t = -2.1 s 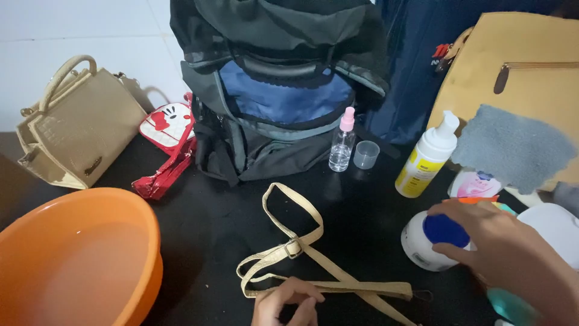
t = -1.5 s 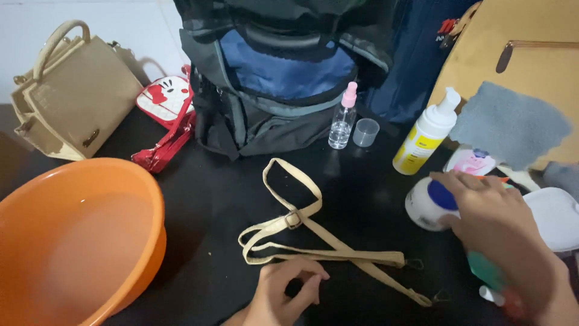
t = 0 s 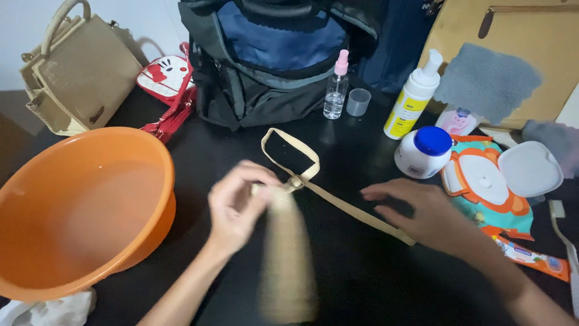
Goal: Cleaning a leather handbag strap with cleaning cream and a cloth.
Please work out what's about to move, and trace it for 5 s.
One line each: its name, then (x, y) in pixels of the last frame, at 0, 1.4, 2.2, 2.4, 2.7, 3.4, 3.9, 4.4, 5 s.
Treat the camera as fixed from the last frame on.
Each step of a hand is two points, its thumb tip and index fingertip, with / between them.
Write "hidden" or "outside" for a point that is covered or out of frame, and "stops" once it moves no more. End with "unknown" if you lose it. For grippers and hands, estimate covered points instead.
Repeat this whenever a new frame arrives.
beige leather handbag strap: (289, 195) (340, 161) (359, 183) (364, 175) (361, 180) (362, 184) (363, 191) (357, 188) (369, 161)
left hand: (269, 191)/(276, 186) (251, 120)/(272, 118) (324, 217)/(323, 198) (314, 190)/(308, 194) (311, 194)/(294, 172) (335, 208)/(335, 171) (368, 196)/(366, 200) (344, 192)/(340, 188) (279, 155)/(266, 154)
right hand: (383, 215)/(363, 195) (441, 169)/(432, 157) (424, 200)/(427, 173) (437, 193)/(442, 167) (436, 198)/(435, 170) (425, 200)/(427, 173) (407, 211)/(407, 178) (414, 206)/(412, 181) (484, 172)/(487, 157)

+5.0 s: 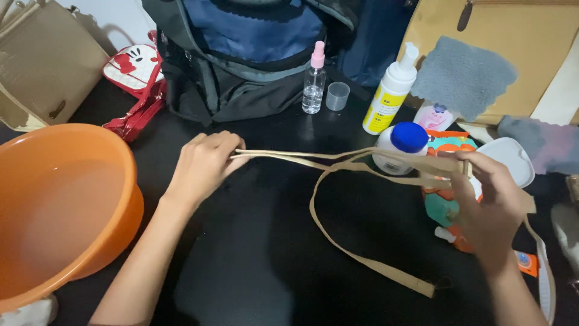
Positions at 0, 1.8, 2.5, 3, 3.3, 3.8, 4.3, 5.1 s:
beige leather handbag strap: (344, 159) (363, 76) (309, 194) (318, 209) (318, 209) (333, 212) stops
left hand: (251, 154)/(238, 152) (230, 79)/(224, 71) (290, 214)/(307, 189) (283, 211)/(299, 202) (288, 219)/(301, 205) (342, 218)/(343, 210) (335, 225)/(339, 216) (324, 222)/(318, 209)

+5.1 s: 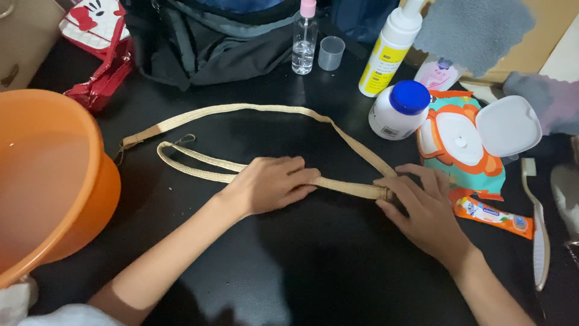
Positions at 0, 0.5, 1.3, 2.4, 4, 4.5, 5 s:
left hand: (316, 193)/(310, 180) (374, 198)/(367, 201) (245, 178)/(254, 155) (253, 196)/(233, 196) outside/(279, 300) outside outside
right hand: (379, 207)/(382, 185) (376, 210)/(380, 186) (388, 199)/(380, 171) (394, 215)/(382, 199) unknown

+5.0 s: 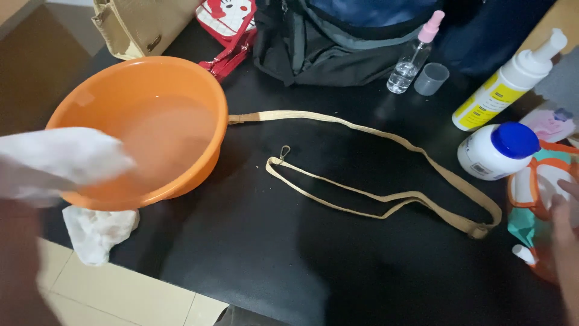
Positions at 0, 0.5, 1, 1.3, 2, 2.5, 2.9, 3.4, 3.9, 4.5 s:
beige leather handbag strap: (403, 198) (403, 198) (403, 198) (403, 198) (399, 198) (382, 176) (378, 174) (342, 182) (381, 182) (370, 186)
white cleaning wipe: (63, 161) (412, 208) (418, 223) (461, 229) (556, 181) (462, 219) (454, 228) (444, 226) (457, 231) (458, 136)
left hand: (129, 173)/(112, 235) (367, 166)/(368, 184) (383, 188)/(391, 188) (377, 249)/(385, 251) (371, 223)/(382, 183) (371, 191)/(375, 175) (440, 216)/(450, 198) (424, 210)/(438, 197) (429, 216)/(434, 187) (425, 137)/(423, 133)
right hand: (557, 198)/(556, 183) (425, 235)/(412, 204) (393, 238)/(381, 212) (457, 216)/(442, 213) outside/(568, 176) (451, 226)/(459, 176) (465, 233)/(457, 214) (463, 226)/(459, 216) (480, 226)/(479, 231) (444, 252)/(442, 226)

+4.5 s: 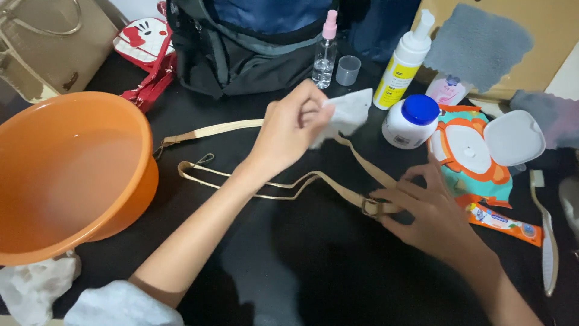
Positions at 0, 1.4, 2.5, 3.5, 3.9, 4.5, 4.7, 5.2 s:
beige leather handbag strap: (312, 177) (336, 185) (335, 195) (368, 167) (461, 127) (356, 198) (359, 194) (370, 206)
white cleaning wipe: (344, 113) (399, 200) (397, 183) (318, 198) (313, 150) (402, 167) (378, 151) (373, 192)
left hand: (333, 121)/(330, 118) (375, 202)/(361, 206) (386, 190)/(364, 202) (287, 184)/(297, 195) (280, 134)/(299, 121) (363, 165)/(380, 135) (360, 162)/(370, 148) (370, 187)/(368, 176)
right hand: (382, 220)/(374, 197) (417, 211)/(418, 208) (405, 200)/(403, 190) (496, 150)/(504, 151) (526, 145)/(557, 55) (412, 175)/(390, 173) (381, 177)/(386, 181) (385, 174)/(400, 182)

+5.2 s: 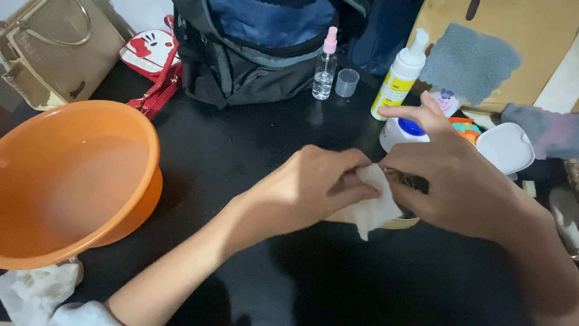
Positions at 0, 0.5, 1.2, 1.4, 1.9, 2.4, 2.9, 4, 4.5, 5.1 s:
beige leather handbag strap: (371, 213) (398, 160) (397, 163) (362, 182) (342, 200) (329, 205) (329, 215) (322, 191) (315, 193) (308, 216)
white cleaning wipe: (374, 199) (369, 189) (346, 188) (330, 155) (325, 174) (337, 183) (337, 202) (328, 167) (339, 180) (329, 211)
left hand: (371, 194)/(369, 184) (354, 180)/(359, 180) (334, 187)/(319, 200) (315, 203)/(315, 208) (326, 215)/(337, 189) (321, 188)/(336, 160) (324, 216)/(340, 179) (326, 163)/(332, 163) (328, 155)/(340, 170) (347, 194)/(330, 209)
right hand: (385, 182)/(399, 190) (432, 158)/(442, 148) (489, 148)/(480, 138) (496, 132)/(491, 133) (413, 187)/(425, 187) (394, 193)/(412, 194) (382, 207)/(368, 181) (371, 198)/(358, 173) (370, 198)/(368, 173) (356, 216)/(356, 192)

